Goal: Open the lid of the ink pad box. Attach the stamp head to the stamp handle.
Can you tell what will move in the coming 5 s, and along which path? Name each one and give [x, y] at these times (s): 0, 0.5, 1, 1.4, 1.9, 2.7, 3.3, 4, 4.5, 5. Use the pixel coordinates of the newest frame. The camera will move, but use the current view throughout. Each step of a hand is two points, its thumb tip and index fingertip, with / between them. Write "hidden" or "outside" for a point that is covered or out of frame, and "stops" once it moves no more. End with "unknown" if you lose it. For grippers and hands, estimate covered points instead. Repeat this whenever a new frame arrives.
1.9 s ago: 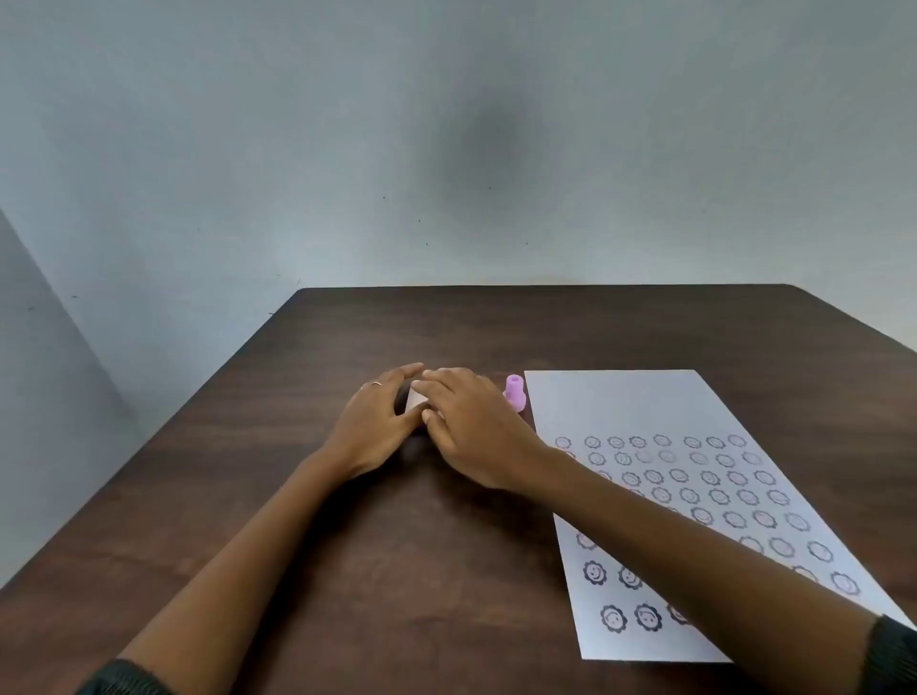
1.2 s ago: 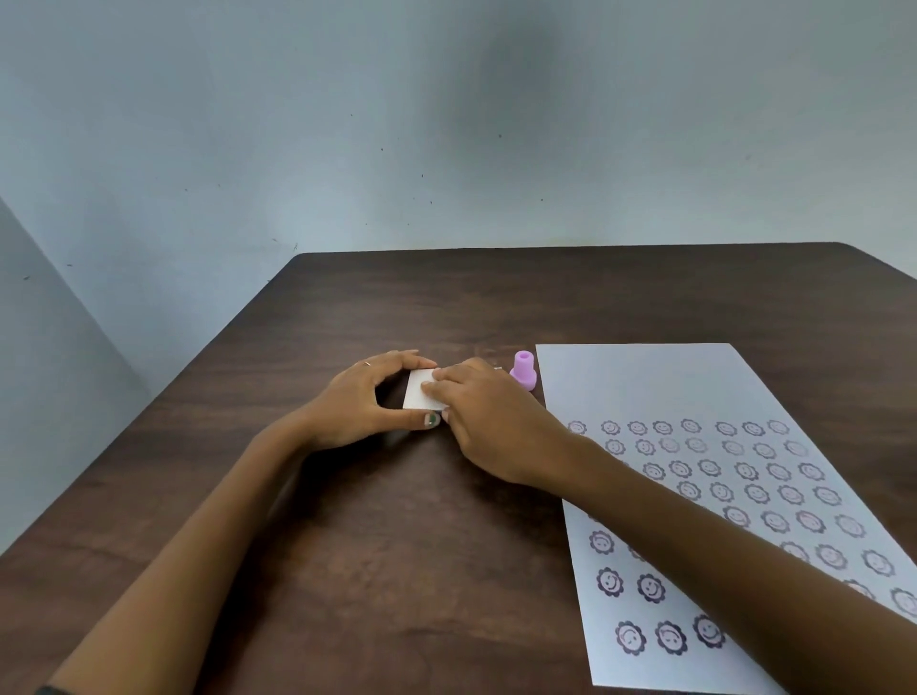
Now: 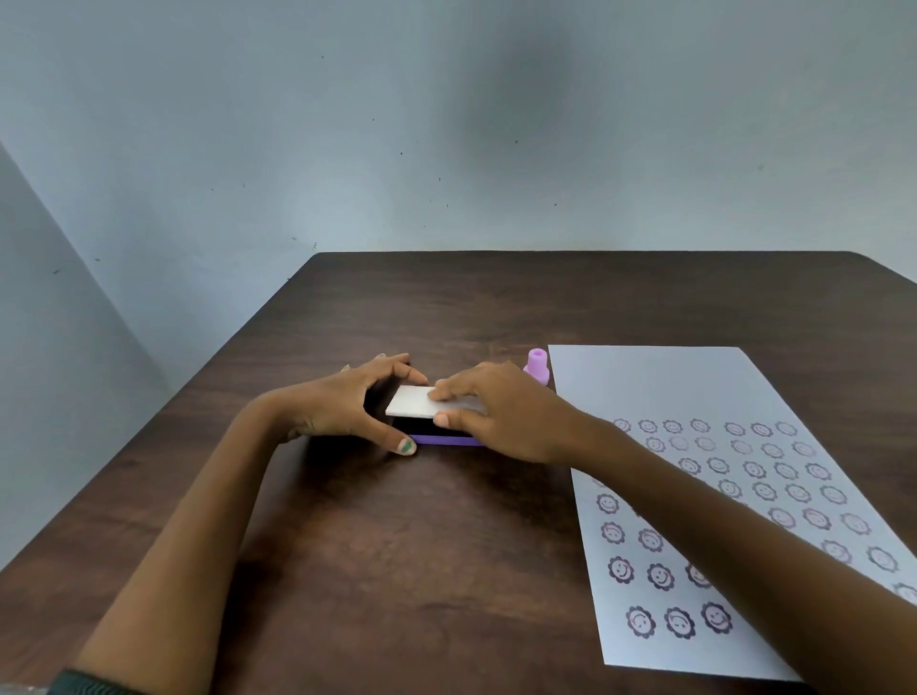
white ink pad lid: [434, 403] [438, 359] [440, 375] [427, 373] stops
pink stamp handle: [537, 364] [537, 364] [537, 364] [537, 364] [534, 366] [549, 360] [559, 345] [577, 329] [590, 332] [558, 344]
yellow smiley stamp head cap: [536, 383] [536, 383] [536, 383] [536, 383] [531, 382] [539, 371] [545, 346] [532, 344] [530, 371] [528, 396]
left hand: [414, 454]/[436, 388] [418, 447]/[423, 364] [421, 446]/[409, 332] [415, 446]/[427, 380] [404, 458]/[421, 397] [497, 384]/[483, 339] [557, 351]/[545, 318] [542, 351]/[532, 321] [549, 386]/[551, 362] [422, 401]/[426, 364]
right hand: [437, 408]/[429, 386] [441, 337]/[428, 327] [454, 349]/[442, 346] [473, 313]/[463, 312] [517, 366]/[513, 344] [545, 351]/[550, 338] [571, 338]/[559, 327] [578, 328]/[581, 310] [590, 327]/[597, 313] [561, 335]/[566, 314]

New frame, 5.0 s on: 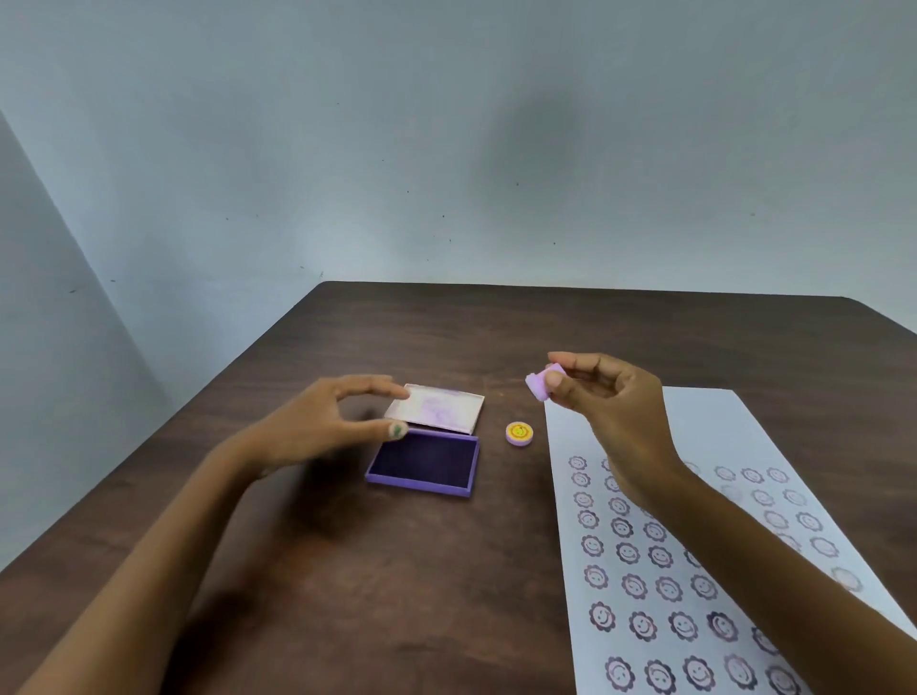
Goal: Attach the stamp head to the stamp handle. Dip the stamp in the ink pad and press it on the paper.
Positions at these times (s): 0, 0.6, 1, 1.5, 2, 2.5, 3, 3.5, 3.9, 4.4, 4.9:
purple ink pad base: [424, 461] [404, 467] [402, 470] [399, 470] [406, 468] [407, 465] [415, 468] [415, 471] [412, 471] [415, 471] [423, 459]
pink stamp handle: [545, 381] [392, 440] [382, 452] [381, 456] [383, 453] [381, 456] [384, 452] [384, 451] [384, 453] [384, 454] [599, 384]
left hand: [409, 433]/[416, 395] [378, 489]/[394, 403] [377, 484]/[396, 409] [378, 483]/[399, 416] [379, 483]/[399, 415] [379, 482]/[399, 414] [380, 480]/[399, 411] [380, 481]/[399, 412] [381, 481]/[399, 413] [381, 484]/[400, 415] [400, 429]/[396, 365]
right hand: [548, 373]/[554, 351] [391, 434]/[384, 412] [382, 446]/[375, 424] [383, 450]/[371, 438] [382, 445]/[376, 429] [384, 452]/[372, 440] [384, 454]/[373, 436] [381, 454]/[376, 433] [379, 452]/[375, 431] [382, 453]/[376, 434] [617, 388]/[601, 381]

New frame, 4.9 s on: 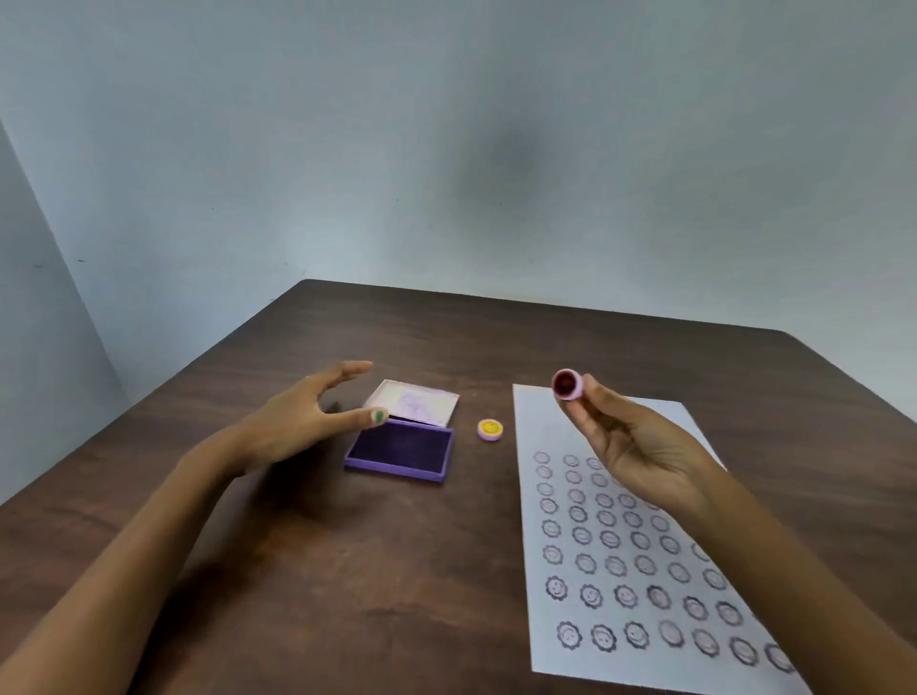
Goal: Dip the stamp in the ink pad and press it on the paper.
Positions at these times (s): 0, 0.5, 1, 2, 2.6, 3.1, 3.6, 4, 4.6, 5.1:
pink stamp handle: [569, 384] [683, 390] [693, 389] [673, 487] [672, 495] [672, 497] [671, 495] [670, 495] [697, 478] [668, 414]
white paper with smiley stamps: [630, 502] [648, 509] [603, 547] [565, 558] stops
left hand: [386, 415]/[382, 359] [660, 519]/[626, 427] [641, 596]/[612, 470] [619, 612]/[594, 477] [617, 611]/[594, 478] [618, 612]/[593, 477] [617, 613]/[591, 477] [615, 611]/[590, 478] [614, 613]/[587, 482] [592, 545]/[574, 451]
right hand: [584, 388]/[570, 382] [701, 395]/[689, 388] [716, 392]/[701, 378] [678, 487]/[666, 456] [681, 495]/[664, 469] [672, 497]/[662, 478] [666, 495]/[661, 470] [668, 497]/[662, 472] [697, 480]/[695, 457] [687, 413]/[677, 394]

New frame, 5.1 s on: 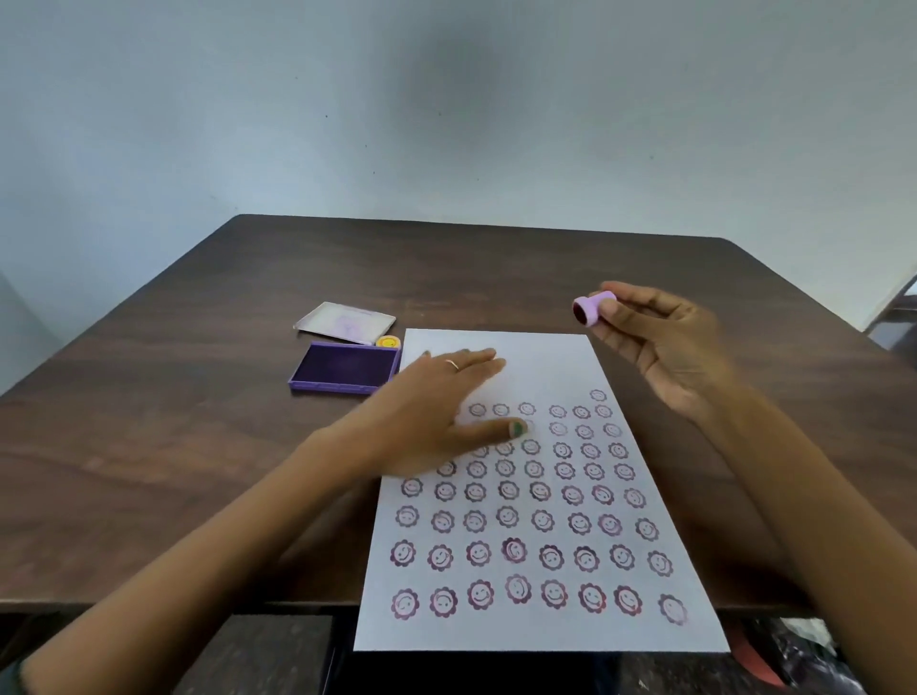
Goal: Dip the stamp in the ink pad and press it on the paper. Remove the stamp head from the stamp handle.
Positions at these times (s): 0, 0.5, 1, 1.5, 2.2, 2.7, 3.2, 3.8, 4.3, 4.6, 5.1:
pink stamp handle: [593, 307] [462, 272] [473, 285] [479, 289] [477, 292] [479, 293] [476, 283] [472, 284] [471, 285] [470, 286] [494, 276]
yellow smiley stamp head cap: [388, 342] [388, 342] [389, 342] [389, 342] [391, 345] [415, 306] [456, 302] [460, 301] [461, 301] [461, 302] [485, 288]
left hand: [518, 426]/[509, 351] [405, 291]/[407, 294] [428, 334]/[410, 327] [394, 378]/[396, 344] [401, 336]/[396, 328] [427, 303]/[414, 294] [455, 302]/[451, 291] [453, 298]/[448, 286] [454, 300]/[449, 288] [455, 304]/[450, 288] [511, 369]/[479, 294]
right hand: [609, 303]/[602, 288] [484, 286]/[481, 272] [493, 295]/[491, 281] [495, 295]/[496, 281] [492, 299]/[492, 284] [492, 299]/[493, 284] [489, 290]/[489, 275] [482, 294]/[482, 277] [482, 295]/[482, 277] [479, 295]/[479, 277] [507, 281]/[509, 267]

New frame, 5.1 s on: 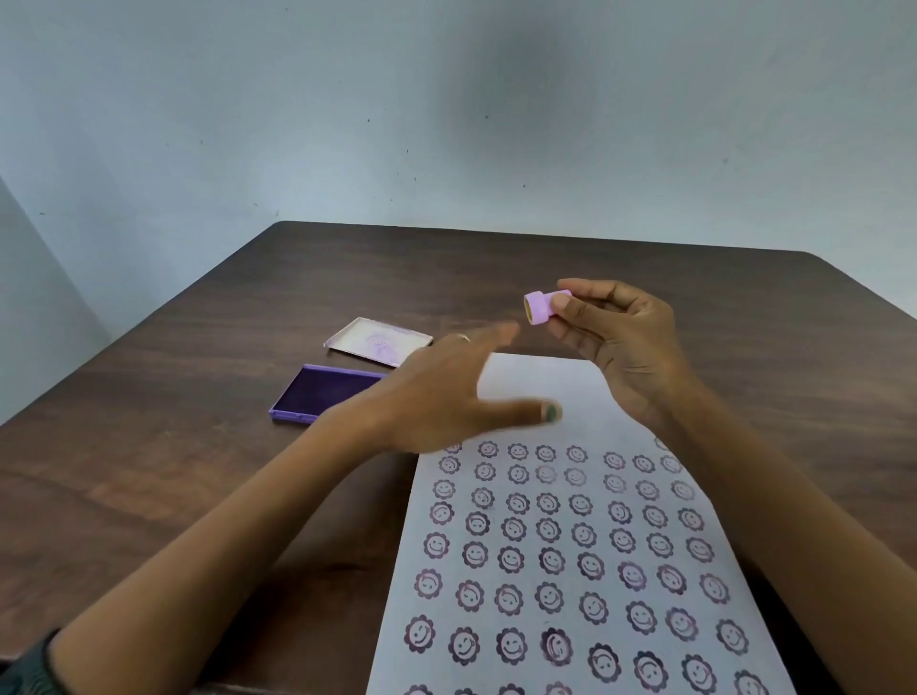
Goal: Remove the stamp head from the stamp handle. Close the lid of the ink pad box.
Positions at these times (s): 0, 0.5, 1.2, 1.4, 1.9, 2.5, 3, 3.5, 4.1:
white ink pad lid: [378, 342] [378, 342] [378, 342] [378, 342] [378, 342] [360, 352] [338, 340] [286, 357] [309, 386]
pink stamp handle: [549, 305] [557, 299] [485, 313] [469, 335] [438, 329] stops
yellow smiley stamp head cap: [532, 308] [540, 308] [486, 329] [478, 350] hidden hidden hidden hidden [468, 349]
white paper with smiley stamps: [547, 497] [574, 479] [634, 446] [629, 434] stops
left hand: [561, 411]/[524, 315] [559, 517]/[570, 385] [602, 430]/[590, 365] [487, 404]/[497, 387] [298, 417]/[300, 346] [301, 416]/[310, 350] [300, 416]/[303, 359] [301, 417]/[294, 358] [306, 417]/[306, 353]
right hand: [557, 302]/[560, 285] [564, 302]/[568, 280] [491, 311]/[491, 291] [477, 329]/[471, 311] [402, 310]/[408, 304] [399, 326]/[379, 317] [377, 303]/[355, 306] [335, 360]/[309, 348] [327, 415]/[346, 343]

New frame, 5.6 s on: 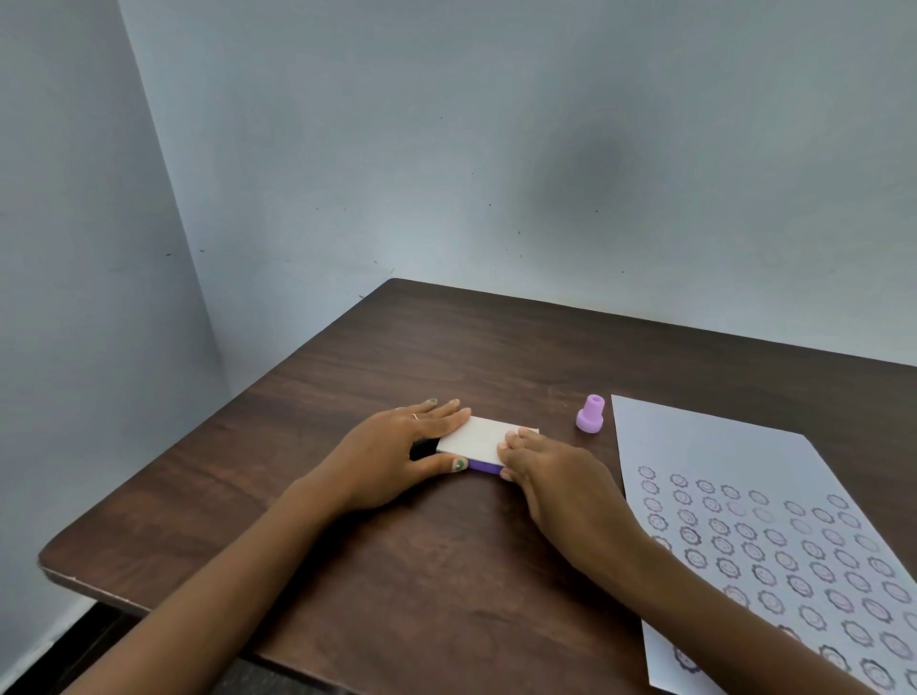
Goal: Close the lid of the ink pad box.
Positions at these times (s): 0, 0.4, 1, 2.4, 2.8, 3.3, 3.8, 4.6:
purple ink pad base: [486, 461] [488, 460] [524, 428] stops
white ink pad lid: [487, 440] [491, 436] [522, 410] stops
left hand: [464, 462]/[475, 404] [465, 445]/[505, 420] [519, 481]/[521, 408] [532, 468]/[537, 397] [532, 468]/[537, 396] [533, 463]/[537, 401] [536, 465]/[539, 401] [535, 452]/[533, 392]
right hand: [512, 465]/[489, 430] [507, 464]/[501, 463] [639, 467]/[646, 421] [582, 408]/[581, 386] [587, 391]/[598, 352] [646, 452]/[656, 415] [647, 449]/[655, 415] [654, 445]/[657, 419]

